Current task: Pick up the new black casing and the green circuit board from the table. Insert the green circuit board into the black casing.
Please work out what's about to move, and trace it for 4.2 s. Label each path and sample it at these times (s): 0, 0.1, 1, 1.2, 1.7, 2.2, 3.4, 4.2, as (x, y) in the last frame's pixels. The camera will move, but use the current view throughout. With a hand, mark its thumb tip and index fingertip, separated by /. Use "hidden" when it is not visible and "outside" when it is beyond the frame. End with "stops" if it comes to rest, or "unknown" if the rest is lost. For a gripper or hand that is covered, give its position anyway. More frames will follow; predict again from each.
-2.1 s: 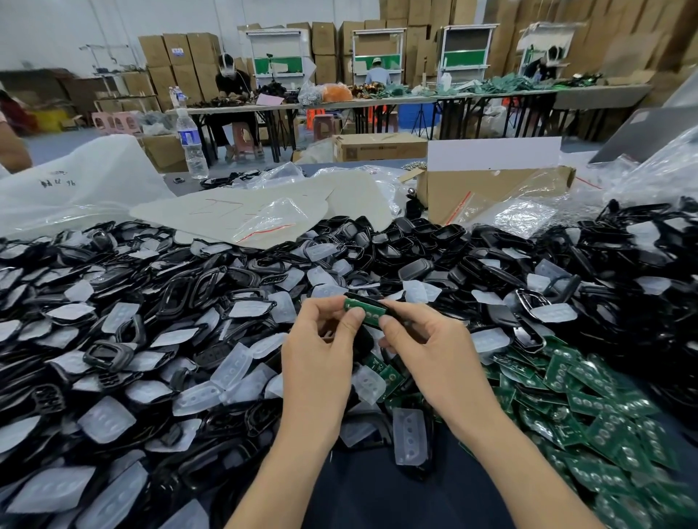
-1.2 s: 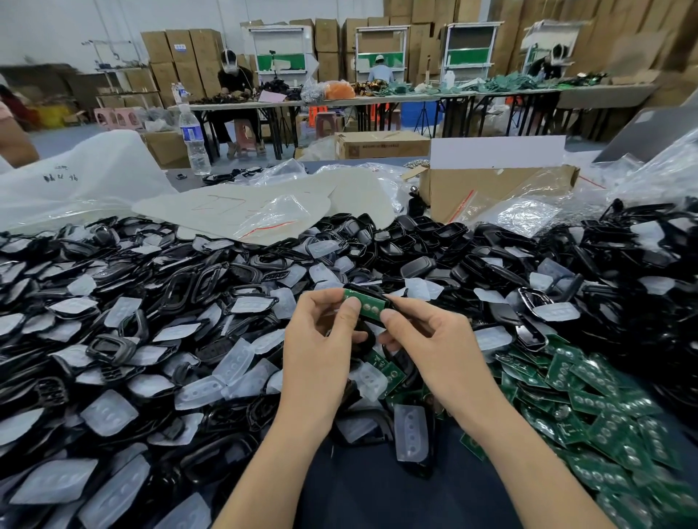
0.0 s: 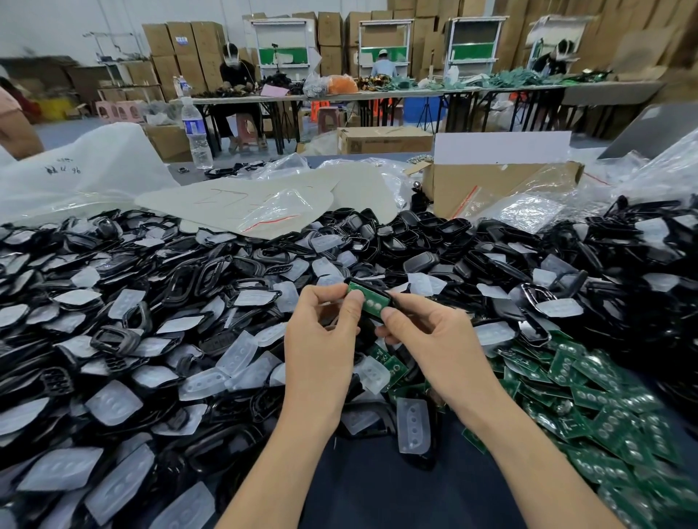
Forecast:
green circuit board: (370, 301) (370, 301) (387, 301) (431, 275) (424, 243) (421, 251) (421, 261) (331, 266)
black key fob casing: (374, 292) (374, 292) (383, 294) (425, 282) (418, 252) (415, 260) (416, 267) (325, 277)
left hand: (358, 290)/(352, 290) (357, 290)/(352, 290) (376, 297)/(378, 274) (394, 356)/(393, 357) (285, 293)/(288, 300) (312, 272)/(303, 284) (302, 236)/(301, 238) (228, 279)/(231, 289)
right hand: (380, 306)/(376, 294) (379, 309)/(378, 296) (381, 310)/(383, 300) (424, 281)/(427, 274) (413, 244)/(420, 238) (411, 246)/(420, 242) (416, 252)/(416, 238) (323, 258)/(320, 244)

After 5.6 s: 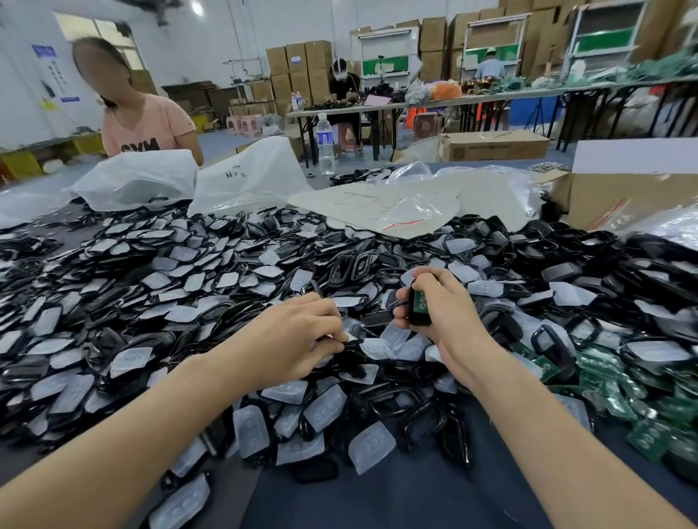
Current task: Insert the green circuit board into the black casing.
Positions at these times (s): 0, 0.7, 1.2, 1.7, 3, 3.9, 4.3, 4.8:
green circuit board: (420, 302) (474, 348) (562, 317) (557, 317) (562, 316) hidden hidden hidden
black key fob casing: (419, 308) (478, 355) (559, 322) (555, 319) (560, 317) hidden hidden hidden
black shell with translucent button pad: hidden (430, 307) (515, 293) (506, 297) (512, 302) (524, 301) (525, 300) (529, 299)
left hand: (345, 343)/(343, 343) (407, 318)/(434, 317) (520, 295)/(520, 283) (509, 287)/(515, 288) (499, 287)/(504, 297) (486, 291)/(491, 291) (493, 292)/(493, 293) (491, 287)/(494, 295)
right hand: (415, 283)/(409, 274) (444, 306)/(430, 312) (525, 299)/(527, 295) (517, 305)/(519, 298) (519, 306)/(521, 295) (546, 314)/(544, 300) (548, 314)/(544, 301) (564, 305)/(572, 301)

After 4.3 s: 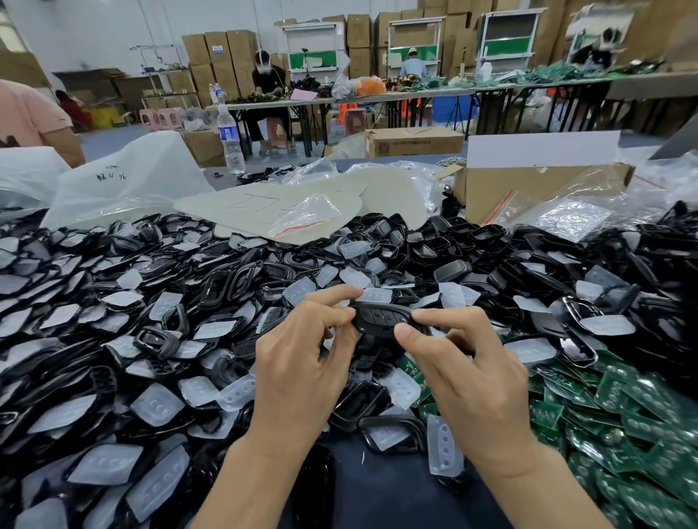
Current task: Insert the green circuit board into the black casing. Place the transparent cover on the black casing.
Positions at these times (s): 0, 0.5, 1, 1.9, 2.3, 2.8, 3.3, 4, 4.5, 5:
green circuit board: hidden hidden (458, 331) (449, 329) (450, 329) (446, 332) stops
black key fob casing: hidden hidden (458, 328) (446, 344) (446, 332) (444, 333) (442, 335) (439, 334) (445, 333) (442, 345)
left hand: (350, 314)/(346, 316) (344, 309)/(346, 319) (385, 322)/(369, 318) (378, 316)/(385, 320) (373, 316)/(391, 310) (366, 323)/(388, 310) (364, 322)/(392, 315) (368, 314)/(386, 316) (365, 314)/(380, 313) (363, 309)/(376, 307)
right hand: (410, 332)/(400, 320) (418, 325)/(424, 320) (408, 310)/(413, 291) (411, 306)/(408, 305) (409, 313)/(408, 322) (407, 312)/(415, 321) (406, 313)/(411, 324) (404, 312)/(406, 319) (411, 306)/(407, 313) (413, 306)/(401, 311)

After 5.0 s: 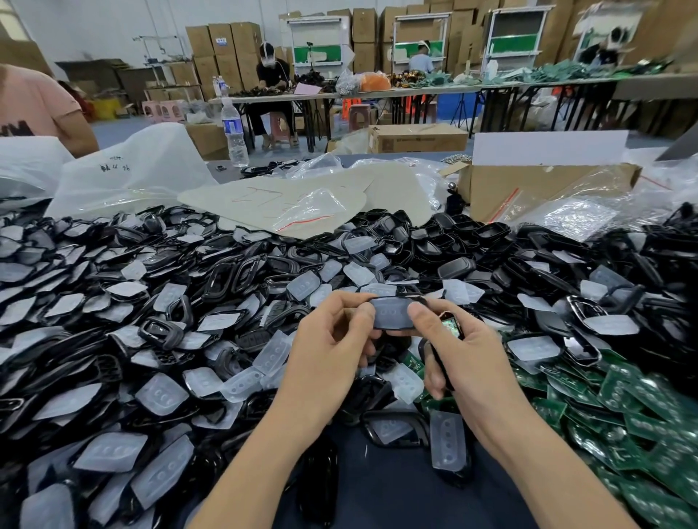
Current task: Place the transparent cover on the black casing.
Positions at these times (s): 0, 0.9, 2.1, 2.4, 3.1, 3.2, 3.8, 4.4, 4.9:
green circuit board: (449, 327) hidden (470, 324) (455, 340) (292, 275) (273, 266) (263, 247) (275, 270) (357, 318)
black key fob casing: (447, 340) hidden (468, 326) (455, 348) (292, 282) (273, 273) (263, 253) (275, 274) (357, 326)
black shell with translucent button pad: (393, 313) (390, 317) (376, 287) hidden hidden hidden hidden hidden hidden
black shell with translucent button pad: hidden hidden hidden hidden hidden hidden hidden (162, 219) (315, 280)
left hand: (369, 304)/(381, 302) (356, 310)/(348, 311) (372, 301)/(364, 301) (371, 217)/(354, 220) (124, 270)/(128, 276) (119, 269)/(124, 273) (159, 257)/(152, 263) (156, 227)/(155, 223) (297, 287)/(293, 291)
right hand: (419, 301)/(406, 306) (417, 332)/(430, 339) (429, 294)/(450, 280) (442, 313)/(439, 301) (289, 254)/(274, 245) (270, 247)/(253, 238) (261, 231)/(246, 224) (266, 253)/(252, 247) (333, 268)/(318, 303)

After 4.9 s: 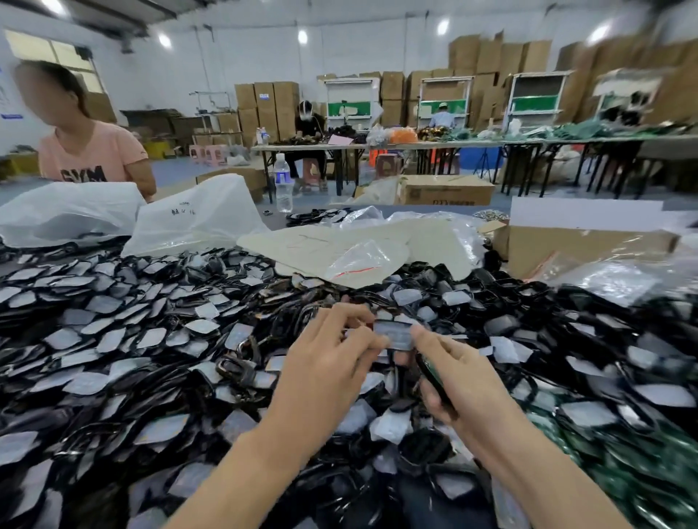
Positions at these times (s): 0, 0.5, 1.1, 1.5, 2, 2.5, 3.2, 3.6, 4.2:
green circuit board: (432, 373) (456, 380) (482, 388) (498, 392) (488, 377) (504, 372) (494, 380) (476, 395) (478, 397)
black key fob casing: (433, 381) (511, 421) (504, 409) (500, 403) (490, 382) (506, 374) (494, 384) (476, 400) (479, 402)
black shell with translucent button pad: (394, 335) (465, 374) (460, 388) (448, 366) (444, 362) (447, 371) (440, 377) (436, 381) (444, 388)
left hand: (378, 340)/(373, 344) (453, 368)/(452, 356) (453, 393)/(466, 380) (443, 377)/(451, 365) (443, 374)/(439, 359) (441, 367)/(454, 353) (432, 372)/(452, 360) (433, 374)/(437, 355) (445, 386)/(456, 347)
right hand: (410, 325)/(396, 357) (479, 365)/(473, 369) (476, 373)/(465, 372) (485, 384)/(470, 362) (480, 380)/(476, 360) (495, 370)/(474, 369) (478, 371)/(463, 362) (457, 390)/(448, 387) (458, 390)/(464, 393)

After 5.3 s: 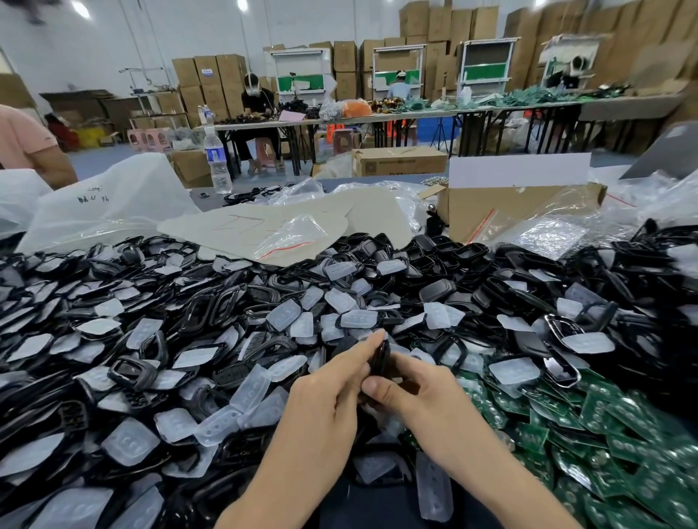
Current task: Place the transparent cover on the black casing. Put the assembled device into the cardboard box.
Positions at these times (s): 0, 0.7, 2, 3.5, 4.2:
black key fob casing: (384, 363) (384, 358) (408, 333) (379, 357) (379, 353)
black shell with translucent button pad: (376, 361) (380, 361) (407, 336) (379, 361) (379, 357)
left hand: (356, 371)/(387, 329) (390, 372)/(389, 350) (370, 338)/(396, 346) (383, 369)/(373, 347) (357, 351)/(362, 343)
right hand: (360, 375)/(353, 364) (393, 339)/(359, 348) (412, 321)/(365, 333) (403, 341)/(388, 326) (401, 343)/(387, 337)

